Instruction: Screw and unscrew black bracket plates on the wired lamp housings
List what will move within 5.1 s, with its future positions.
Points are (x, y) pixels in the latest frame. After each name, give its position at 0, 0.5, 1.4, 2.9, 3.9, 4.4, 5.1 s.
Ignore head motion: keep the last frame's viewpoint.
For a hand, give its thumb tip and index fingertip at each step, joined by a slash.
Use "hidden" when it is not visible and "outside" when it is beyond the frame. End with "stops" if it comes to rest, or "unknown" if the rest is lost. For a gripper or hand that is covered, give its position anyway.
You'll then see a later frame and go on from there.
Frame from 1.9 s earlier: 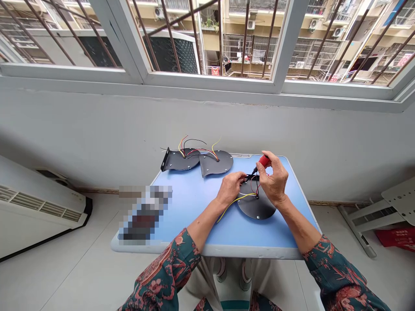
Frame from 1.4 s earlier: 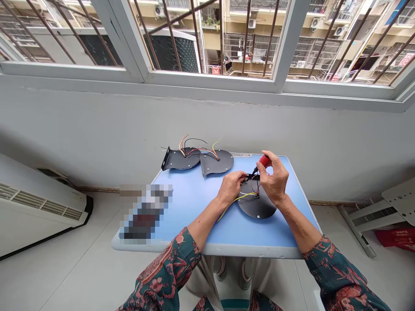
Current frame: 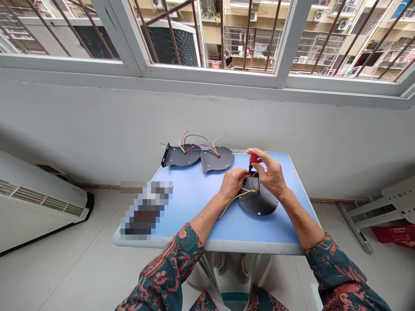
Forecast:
left hand: (246, 175)/(250, 177) (245, 177)/(249, 178) (254, 186)/(247, 173) (250, 176)/(251, 177) stops
right hand: (255, 163)/(247, 151) (249, 156)/(243, 144) (250, 154)/(250, 145) (253, 155)/(245, 147) (250, 155)/(248, 144) (253, 153)/(252, 142) (258, 155)/(251, 141)

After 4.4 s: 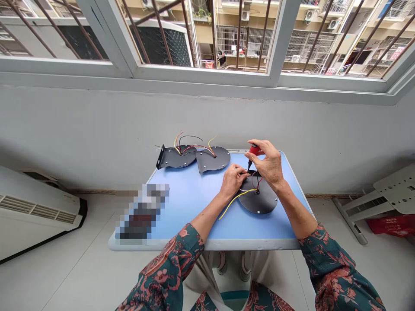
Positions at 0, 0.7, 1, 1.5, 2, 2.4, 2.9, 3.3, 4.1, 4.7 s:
red-handled screwdriver: (253, 155) (251, 155) (252, 154) (251, 155) (269, 148) (267, 151) (256, 167) (249, 172) stops
left hand: (247, 175)/(247, 176) (247, 175)/(248, 176) (247, 176)/(247, 176) (244, 178)/(247, 177) (233, 167)/(235, 168) (227, 170)/(229, 172) (231, 169)/(234, 171) (223, 199)/(225, 198) (243, 200)/(243, 194) (242, 200)/(244, 193)
right hand: (247, 152)/(247, 141) (253, 154)/(245, 140) (251, 154)/(247, 140) (246, 153)/(248, 142) (275, 143)/(280, 132) (270, 146)/(276, 135) (256, 164)/(256, 150) (251, 169)/(249, 156) (253, 170)/(252, 157) (251, 172)/(248, 158)

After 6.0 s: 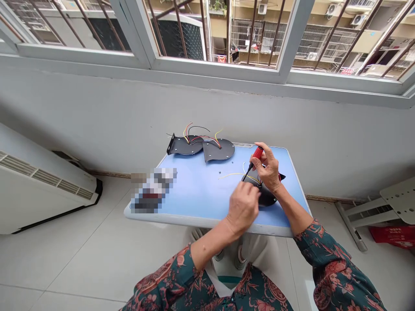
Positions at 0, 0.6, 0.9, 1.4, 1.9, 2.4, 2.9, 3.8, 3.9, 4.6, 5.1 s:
red-handled screwdriver: (254, 160) (252, 159) (254, 160) (251, 157) (254, 154) (261, 155) (259, 155) stops
black wired lamp housing with bracket: (263, 187) (257, 194) (248, 194) stops
left hand: (257, 190)/(257, 192) (254, 210)/(264, 204) (230, 204)/(246, 207) (228, 174)/(238, 162) (240, 174)/(246, 164) (252, 175)/(257, 174) (253, 175)/(254, 178) stops
right hand: (252, 157)/(255, 144) (249, 157)/(250, 147) (252, 155)/(255, 148) (249, 149)/(251, 144) (250, 149)/(251, 140) (258, 150)/(258, 143) (256, 150)/(256, 140) (248, 151)/(251, 149) (249, 150)/(251, 148) (254, 156)/(245, 150) (260, 153)/(251, 145)

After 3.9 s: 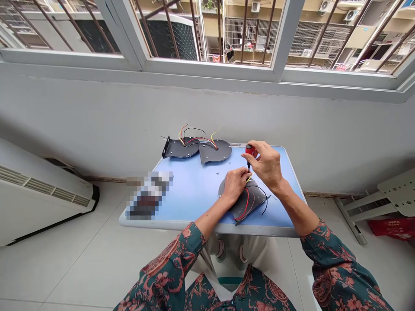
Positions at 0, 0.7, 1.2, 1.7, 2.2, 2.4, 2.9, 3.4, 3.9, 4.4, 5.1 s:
red-handled screwdriver: (250, 155) (253, 157) (252, 155) (253, 155) (258, 154) (255, 153) (259, 154) (279, 149) (258, 155) (270, 152) (265, 151)
black wired lamp housing with bracket: (244, 198) (244, 198) (244, 198) (245, 198) (244, 198) (243, 197) (244, 195) (243, 195) (243, 195) (252, 189) (255, 190)
left hand: (248, 174)/(250, 178) (250, 174)/(253, 177) (251, 174)/(251, 178) (251, 175)/(252, 179) (245, 178)/(252, 178) (247, 177)/(251, 178) (251, 176)/(250, 175) (233, 161)/(233, 162) (218, 174)/(219, 170) (236, 193)/(232, 175) (242, 168)/(247, 157)
right hand: (244, 150)/(246, 149) (250, 157)/(240, 151) (256, 154)/(246, 146) (256, 151)/(251, 144) (259, 151)/(260, 140) (257, 151)/(253, 142) (262, 150)/(263, 137) (284, 145)/(292, 136) (261, 151)/(268, 140) (273, 147)/(280, 138) (267, 148)/(269, 137)

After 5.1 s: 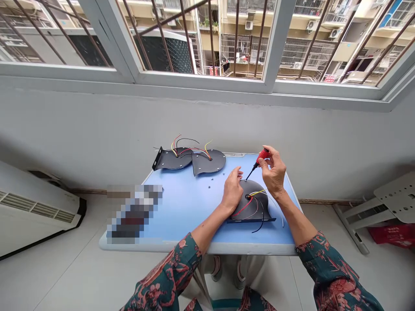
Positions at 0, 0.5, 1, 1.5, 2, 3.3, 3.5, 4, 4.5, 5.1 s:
red-handled screwdriver: (259, 162) (257, 161) (257, 161) (252, 157) (249, 156) (247, 158) (244, 159) (250, 159) (248, 157) (244, 158)
left hand: (236, 179)/(241, 168) (238, 183)/(245, 171) (238, 183)/(246, 171) (242, 186)/(249, 175) (243, 186)/(248, 174) (246, 181)/(251, 178) (247, 180)/(251, 178) (250, 177)/(252, 178) (250, 176)/(252, 178) (246, 179)/(250, 179)
right hand: (260, 159)/(262, 148) (259, 159)/(259, 148) (260, 159)/(261, 147) (254, 157)/(251, 146) (245, 155)/(246, 149) (249, 149)/(249, 145) (241, 151)/(242, 146) (251, 153)/(253, 144) (244, 152)/(245, 144) (242, 155)/(241, 147)

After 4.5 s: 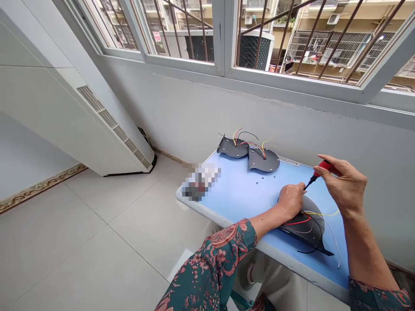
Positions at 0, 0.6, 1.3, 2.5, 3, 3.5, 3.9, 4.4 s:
red-handled screwdriver: (318, 172) (314, 172) (321, 172) hidden hidden (318, 170) (321, 173) (340, 176)
black wired lamp housing with bracket: (304, 225) (297, 220) (298, 220) (306, 225) (309, 222) (306, 227) (299, 224) (292, 214)
left hand: (304, 191)/(304, 193) (298, 192)/(301, 193) (298, 190)/(301, 196) (304, 198)/(305, 192) (311, 207)/(311, 198) (304, 196)/(307, 198) (303, 196)/(301, 194) (277, 177)/(276, 178)

